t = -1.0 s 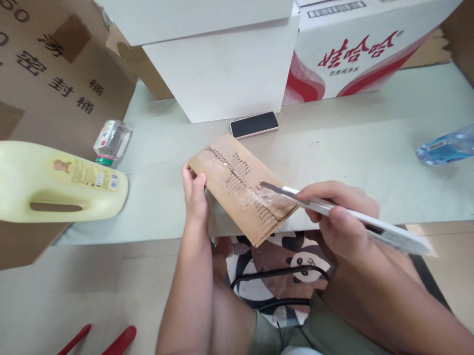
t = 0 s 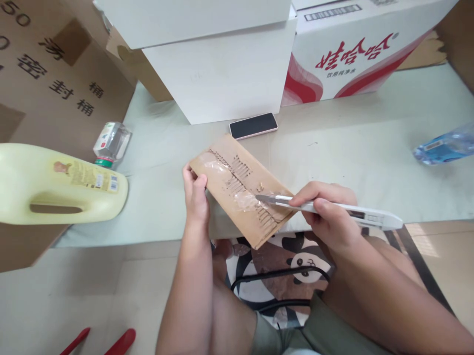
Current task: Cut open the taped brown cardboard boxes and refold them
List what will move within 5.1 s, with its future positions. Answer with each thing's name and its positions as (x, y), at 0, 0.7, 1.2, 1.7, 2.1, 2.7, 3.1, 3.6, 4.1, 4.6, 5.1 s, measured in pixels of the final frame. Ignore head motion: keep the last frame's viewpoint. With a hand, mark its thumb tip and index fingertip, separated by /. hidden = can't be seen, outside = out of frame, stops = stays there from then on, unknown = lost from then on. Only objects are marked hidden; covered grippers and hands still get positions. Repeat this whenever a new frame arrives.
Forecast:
white utility knife: hidden hidden hidden hidden (292, 182) (291, 167) stops
right hand: (308, 198)/(290, 211) (306, 200)/(291, 213) (299, 203)/(286, 218) (342, 187)/(325, 201) (293, 188)/(289, 166) (291, 197)/(278, 182) (286, 193)/(276, 188) (281, 195)/(273, 189) (274, 203)/(274, 189) (272, 199)/(273, 187) (272, 195)/(275, 187)

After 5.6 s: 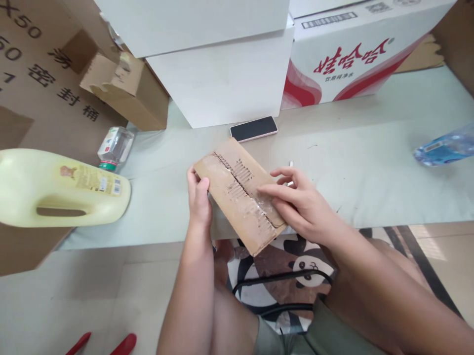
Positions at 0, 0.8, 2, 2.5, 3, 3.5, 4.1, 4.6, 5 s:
small taped brown cardboard box: (244, 195) (245, 195) (239, 174) (234, 174) (237, 175) (240, 174) (239, 166) (242, 169) (259, 176)
left hand: (206, 177)/(202, 166) (205, 176)/(199, 168) (197, 174)/(201, 170) (196, 176)/(192, 175) (198, 175)/(196, 176) (203, 174)/(199, 175) (199, 178)/(204, 176) (209, 180)/(214, 176) (241, 193)/(243, 187)
right hand: (276, 199)/(256, 193) (278, 197)/(271, 180) (272, 204)/(276, 173) (268, 205)/(268, 178) (269, 203)/(269, 178) (266, 207)/(270, 175) (278, 195)/(288, 163) (268, 204)/(272, 178) (277, 214)/(278, 185)

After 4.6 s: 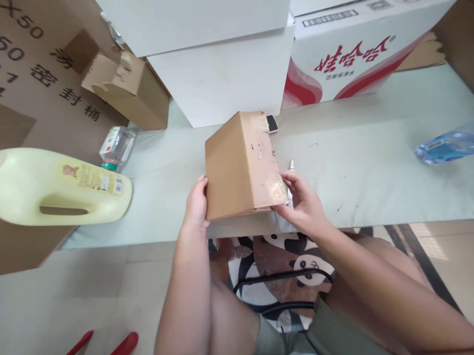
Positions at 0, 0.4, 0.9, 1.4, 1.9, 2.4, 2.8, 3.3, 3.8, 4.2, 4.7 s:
small taped brown cardboard box: (243, 168) (260, 174) (254, 177) (247, 181) (244, 181) (247, 181) stops
white utility knife: (291, 183) (291, 183) (291, 183) (291, 183) (291, 183) (291, 183) (291, 183) (289, 187) (284, 178) (280, 175) (277, 176)
left hand: (209, 178)/(215, 174) (242, 191)/(243, 186) (215, 179)/(214, 163) (227, 193)/(232, 167) (232, 188)/(249, 178) stops
right hand: (269, 202)/(273, 176) (278, 212)/(279, 183) (273, 208)/(264, 203) (272, 213)/(264, 209) (271, 213)/(263, 210) (283, 207)/(268, 197) (277, 191)/(276, 184) (283, 191)/(286, 189) (286, 186)/(281, 178) (281, 184)/(277, 178) (280, 184)/(272, 182)

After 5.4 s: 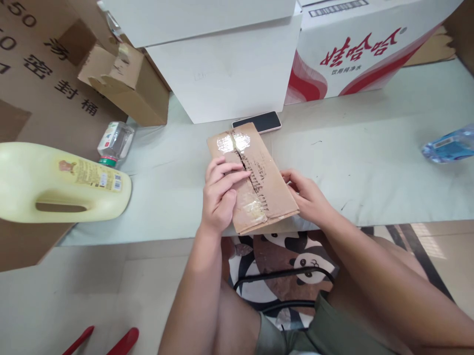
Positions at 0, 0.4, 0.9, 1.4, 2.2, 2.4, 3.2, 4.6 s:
white utility knife: hidden hidden (308, 182) (349, 193) (327, 197) (330, 192) (339, 191) (326, 193)
right hand: (279, 185)/(271, 183) (279, 185)/(272, 183) (297, 172)/(288, 164) (319, 186)/(319, 191) (303, 194)/(308, 201) (304, 194)/(310, 200) (332, 171)/(330, 193) (312, 179)/(311, 194)

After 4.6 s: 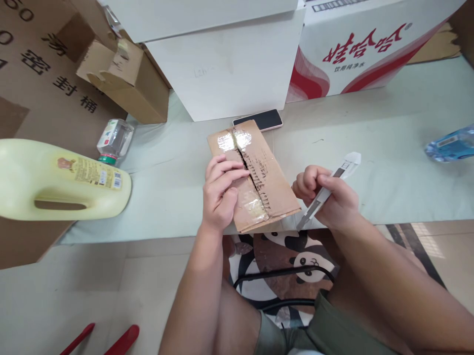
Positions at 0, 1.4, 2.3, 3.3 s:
small taped brown cardboard box: (253, 177) (242, 176) (240, 171) (257, 162)
white utility knife: (329, 191) (294, 173) (303, 174) hidden
left hand: (233, 186)/(251, 177) (218, 184)/(232, 174) (205, 169)/(205, 162) (204, 168)/(214, 167)
right hand: (314, 177)/(313, 193) (290, 182)/(289, 176) (272, 199)/(266, 165) (273, 189)/(279, 180)

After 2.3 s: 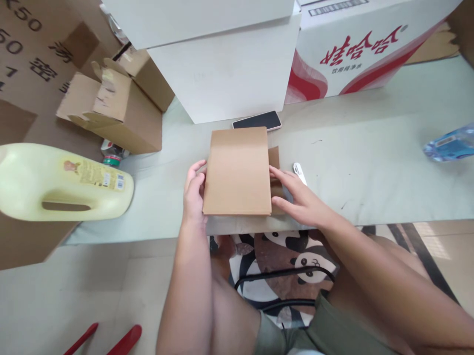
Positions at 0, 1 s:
small taped brown cardboard box: (238, 173) (255, 164)
left hand: (205, 171)/(204, 164) (204, 170)/(214, 168)
right hand: (270, 199)/(265, 166) (271, 190)/(277, 180)

